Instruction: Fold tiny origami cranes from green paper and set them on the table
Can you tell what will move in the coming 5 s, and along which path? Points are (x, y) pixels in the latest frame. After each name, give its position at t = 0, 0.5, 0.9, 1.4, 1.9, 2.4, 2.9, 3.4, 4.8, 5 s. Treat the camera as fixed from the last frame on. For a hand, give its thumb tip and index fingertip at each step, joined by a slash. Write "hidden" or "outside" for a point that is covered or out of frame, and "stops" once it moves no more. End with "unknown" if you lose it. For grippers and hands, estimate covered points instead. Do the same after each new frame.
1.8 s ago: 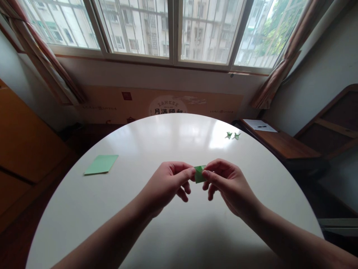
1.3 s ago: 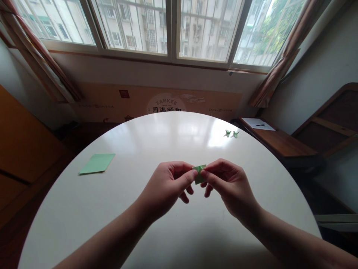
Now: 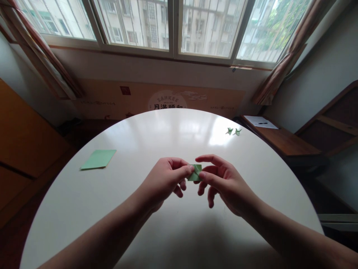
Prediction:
small folded green paper: (195, 173) (196, 165) (201, 162) (203, 167) (206, 171) (203, 166) (206, 170) (209, 173) (206, 171) (208, 167)
left hand: (197, 170)/(195, 177) (198, 164)/(194, 170) (200, 163)/(200, 170) (205, 175)/(204, 177) (205, 168)/(203, 186) (203, 166)/(204, 174) (199, 170)/(210, 169) (201, 173)/(212, 173) (205, 172)/(209, 173) (205, 172)/(210, 174)
right hand: (199, 174)/(195, 162) (200, 175)/(201, 158) (207, 170)/(209, 153) (208, 169)/(212, 152) (212, 170)/(216, 150) (207, 171)/(206, 174) (213, 170)/(205, 173) (216, 169)/(208, 171) (209, 174)/(205, 170) (210, 172)/(206, 169)

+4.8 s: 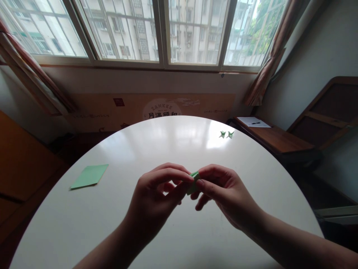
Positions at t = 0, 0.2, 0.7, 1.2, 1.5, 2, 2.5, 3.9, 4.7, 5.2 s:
small folded green paper: (194, 183) (195, 179) (194, 188) (196, 188) (196, 190) (194, 191) (195, 192) (192, 193) (195, 195) (195, 196)
left hand: (192, 184)/(196, 185) (192, 184)/(197, 186) (191, 182)/(193, 179) (196, 187)/(192, 179) (196, 188)/(194, 181) (194, 187)/(193, 180) (194, 186)/(193, 181) (193, 194)/(192, 201) (195, 191)/(196, 200) (194, 192)/(197, 200)
right hand: (197, 185)/(193, 181) (197, 184)/(194, 180) (198, 185)/(192, 180) (198, 184)/(195, 176) (198, 183)/(195, 176) (197, 187)/(195, 175) (198, 187)/(196, 174) (195, 196)/(193, 194) (196, 194)/(198, 194) (197, 195)/(198, 193)

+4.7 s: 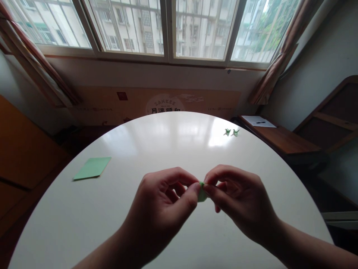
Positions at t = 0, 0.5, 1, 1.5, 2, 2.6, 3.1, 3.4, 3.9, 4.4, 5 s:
small folded green paper: (202, 192) (202, 193) (204, 194) (201, 194) (200, 184) (207, 184) (207, 184) (209, 185) (210, 188) (208, 186) (206, 181)
left hand: (202, 188)/(203, 197) (202, 189)/(204, 197) (203, 193)/(206, 199) (201, 186)/(202, 194) (196, 177)/(195, 187) (202, 189)/(200, 195) (204, 185)/(202, 194) (206, 190)/(204, 197) (208, 192)/(205, 201) (206, 190)/(203, 197) (204, 183)/(200, 194)
right hand: (203, 191)/(206, 192) (204, 192)/(206, 190) (203, 193)/(206, 193) (200, 194)/(202, 184) (197, 187)/(199, 190) (201, 187)/(203, 191) (202, 179)/(205, 182) (206, 178)/(210, 182) (206, 180)/(212, 183) (203, 175)/(207, 180) (201, 176)/(204, 180)

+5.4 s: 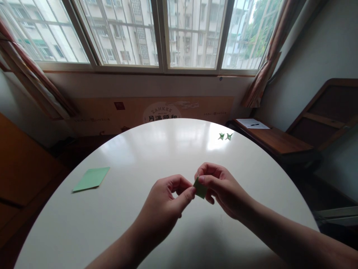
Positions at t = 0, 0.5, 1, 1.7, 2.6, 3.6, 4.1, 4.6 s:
small folded green paper: (200, 188) (200, 186) (197, 183) (195, 178) (197, 177) (196, 180) (197, 185) (196, 184)
left hand: (198, 190)/(196, 199) (197, 187)/(196, 196) (195, 184)/(195, 193) (193, 180)/(192, 188) (202, 187)/(201, 192) (192, 186)/(190, 189) (191, 193)/(189, 195) (192, 188)/(192, 191)
right hand: (196, 181)/(199, 182) (196, 176)/(199, 182) (200, 174)/(199, 181) (203, 167)/(201, 182) (194, 183)/(196, 187) (199, 182)/(199, 186) (200, 186)/(200, 189) (198, 185)/(199, 190)

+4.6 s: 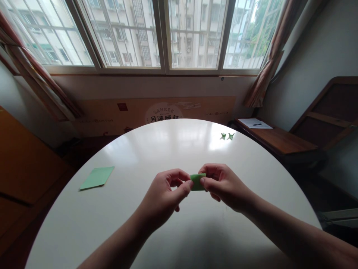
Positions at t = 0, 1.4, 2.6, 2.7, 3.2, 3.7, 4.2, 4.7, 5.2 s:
small folded green paper: (197, 182) (196, 185) (195, 179) (195, 179) (191, 178) (188, 175) (189, 175) (191, 179) (192, 182)
left hand: (193, 185)/(193, 188) (191, 178)/(191, 186) (184, 171)/(188, 183) (188, 175)/(190, 185) (188, 172)/(189, 176) (184, 173)/(185, 171) (189, 175)/(187, 171) (191, 175)/(191, 176) (193, 176)/(192, 181)
right hand: (199, 182)/(200, 187) (198, 187)/(199, 189) (196, 179)/(200, 183) (196, 178)/(201, 183) (192, 182)/(198, 188) (197, 168)/(193, 176) (192, 179)/(191, 169) (194, 179)/(192, 175) (195, 183)/(190, 181)

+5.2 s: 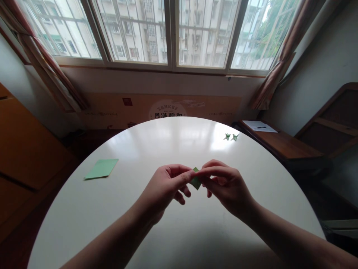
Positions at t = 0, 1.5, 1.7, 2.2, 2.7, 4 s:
small folded green paper: (196, 179) (196, 186) (195, 185) (196, 178) (196, 179) (194, 181)
left hand: (197, 173)/(195, 178) (196, 183)/(195, 187) (196, 180)/(194, 185) (196, 175)/(198, 180) (198, 178)/(198, 182) (197, 179)/(190, 187)
right hand: (199, 180)/(195, 177) (197, 180)/(200, 179) (197, 182)/(200, 177) (201, 179)/(201, 174) (199, 180)/(200, 173) (194, 183)/(197, 190)

